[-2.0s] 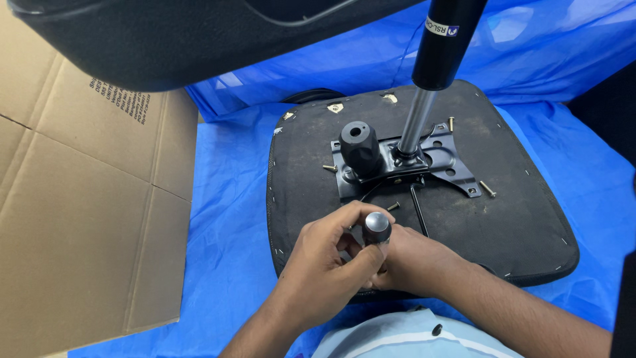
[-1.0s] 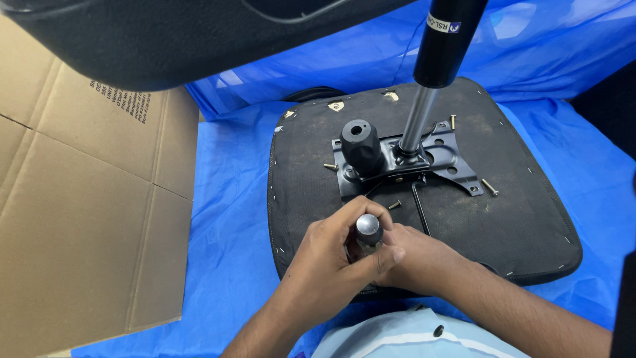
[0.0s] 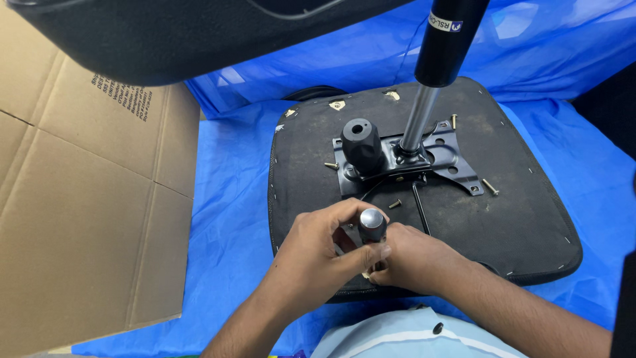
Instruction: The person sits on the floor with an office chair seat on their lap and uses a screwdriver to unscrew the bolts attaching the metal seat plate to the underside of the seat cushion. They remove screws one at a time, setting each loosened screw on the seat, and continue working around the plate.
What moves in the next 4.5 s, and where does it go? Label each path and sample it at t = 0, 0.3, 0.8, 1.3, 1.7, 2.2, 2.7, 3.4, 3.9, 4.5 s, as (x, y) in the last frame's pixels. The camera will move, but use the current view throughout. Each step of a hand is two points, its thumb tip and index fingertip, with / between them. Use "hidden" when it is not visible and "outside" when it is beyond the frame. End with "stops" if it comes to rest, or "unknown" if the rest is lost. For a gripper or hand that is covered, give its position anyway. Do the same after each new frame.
screwdriver with black handle and silver cap: (373, 230) (365, 224) (374, 230) (368, 233) (379, 223) (388, 228) (379, 229) (379, 230) (371, 239) (378, 251)
left hand: (385, 249)/(382, 225) (391, 246)/(383, 219) (394, 247)/(372, 221) (387, 245)/(374, 220) (383, 239)/(393, 214) (391, 251)/(402, 214) (389, 255)/(395, 210) (387, 253)/(397, 220) (395, 257)/(394, 221) (407, 272)/(374, 247)
right hand: (376, 277)/(377, 265) (370, 275)/(369, 257) (371, 268)/(372, 264) (372, 276)/(374, 269) (368, 281)/(374, 268) (366, 271)/(366, 261) (365, 276)/(366, 261) (363, 274)/(363, 258) (365, 280)/(370, 267) (367, 270)/(366, 257)

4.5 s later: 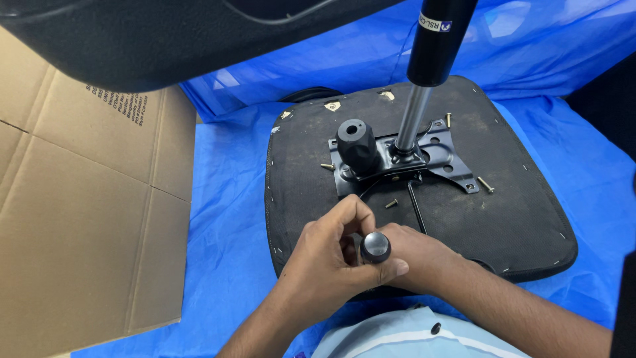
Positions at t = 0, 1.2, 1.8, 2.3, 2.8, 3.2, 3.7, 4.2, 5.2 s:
screwdriver with black handle and silver cap: (375, 249) (378, 237) (381, 240) (371, 235) (361, 235) (361, 238) (363, 237) (377, 232) (370, 237)
left hand: (404, 270)/(371, 244) (391, 260)/(391, 233) (392, 267)/(394, 235) (386, 256)/(393, 221) (388, 260)/(375, 224) (382, 256)/(367, 232) (384, 253)/(370, 228) (390, 252)/(379, 229) (389, 257)/(393, 230)
right hand: (366, 269)/(365, 255) (366, 267)/(357, 247) (359, 267)/(355, 251) (368, 270)/(371, 267) (364, 268)/(364, 260) (368, 269)/(372, 260) (371, 272)/(372, 266) (363, 271)/(369, 259) (360, 275)/(354, 253)

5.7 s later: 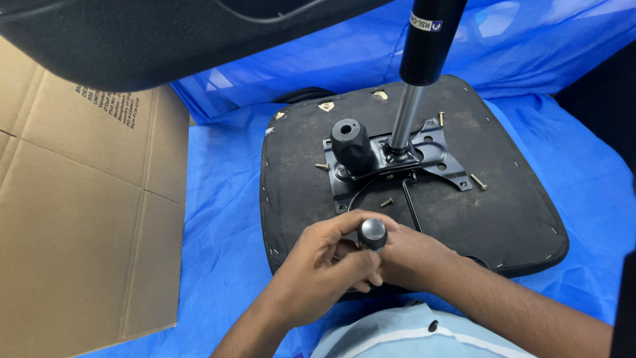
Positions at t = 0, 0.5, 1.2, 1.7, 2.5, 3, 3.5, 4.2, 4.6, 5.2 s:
screwdriver with black handle and silver cap: (372, 237) (359, 245) (380, 241) (366, 238) (295, 208) (319, 210) stops
left hand: (378, 254)/(393, 230) (395, 265)/(364, 238) (399, 257)/(377, 231) (400, 255)/(372, 251) (321, 201)/(304, 184) (342, 214)/(327, 197) stops
right hand: (362, 268)/(354, 259) (361, 267)/(362, 254) (363, 268)/(368, 268) (362, 269)/(363, 262) (368, 276)/(373, 275) (368, 279)/(374, 275) (365, 265)/(371, 266) (369, 265)/(365, 268) (369, 269)/(368, 271) (365, 241)/(362, 232)

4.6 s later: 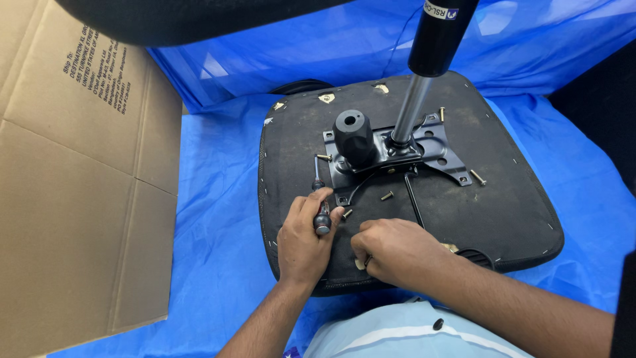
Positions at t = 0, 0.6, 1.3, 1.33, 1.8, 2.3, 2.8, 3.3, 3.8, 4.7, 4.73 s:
screwdriver with black handle and silver cap: (320, 204) (320, 205) (321, 203) (321, 203) (318, 205) (319, 202) (320, 201) (318, 201) (297, 86) (321, 58) (320, 56)
small metal screw: hidden (363, 228) hidden hidden hidden (387, 208) stops
left hand: (343, 209)/(329, 190) (342, 209)/(328, 191) (344, 207)/(328, 189) (344, 207)/(328, 189) (341, 207)/(328, 190) (342, 203)/(327, 188) (344, 203)/(328, 188) (341, 203)/(319, 185) (314, 89)/(300, 82) (329, 65)/(316, 57) (330, 63)/(316, 55)
right hand: (369, 264)/(367, 266) (366, 236)/(362, 227) (368, 230)/(362, 219) (368, 230)/(362, 220) (365, 224)/(362, 216) (408, 54)/(439, 17) (405, 43)/(422, 28) (408, 41)/(433, 30) stops

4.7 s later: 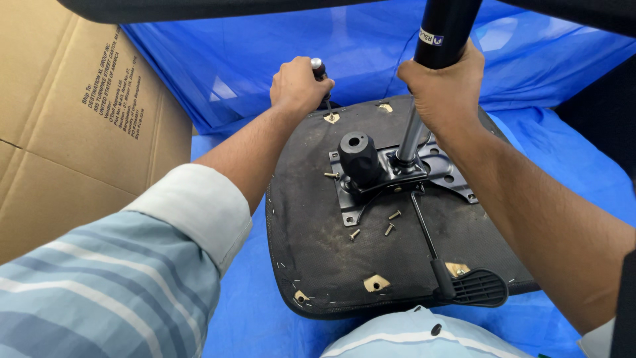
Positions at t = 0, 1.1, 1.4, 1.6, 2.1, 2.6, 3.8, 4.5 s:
screwdriver with black handle and silver cap: (320, 78) (328, 92) stops
left hand: (330, 84)/(316, 76) (342, 51)/(329, 53) (343, 53)/(327, 55) (336, 56)/(324, 57) (337, 55)/(320, 67) (343, 49)/(324, 62) (339, 53)/(329, 54) (334, 53)/(322, 59)
right hand: (401, 69)/(423, 55) (397, 72)/(418, 57) (397, 72)/(419, 57) (398, 72)/(419, 56) (397, 73)/(417, 58) (398, 73)/(417, 57) (411, 168)/(423, 154) (421, 185)/(425, 169)

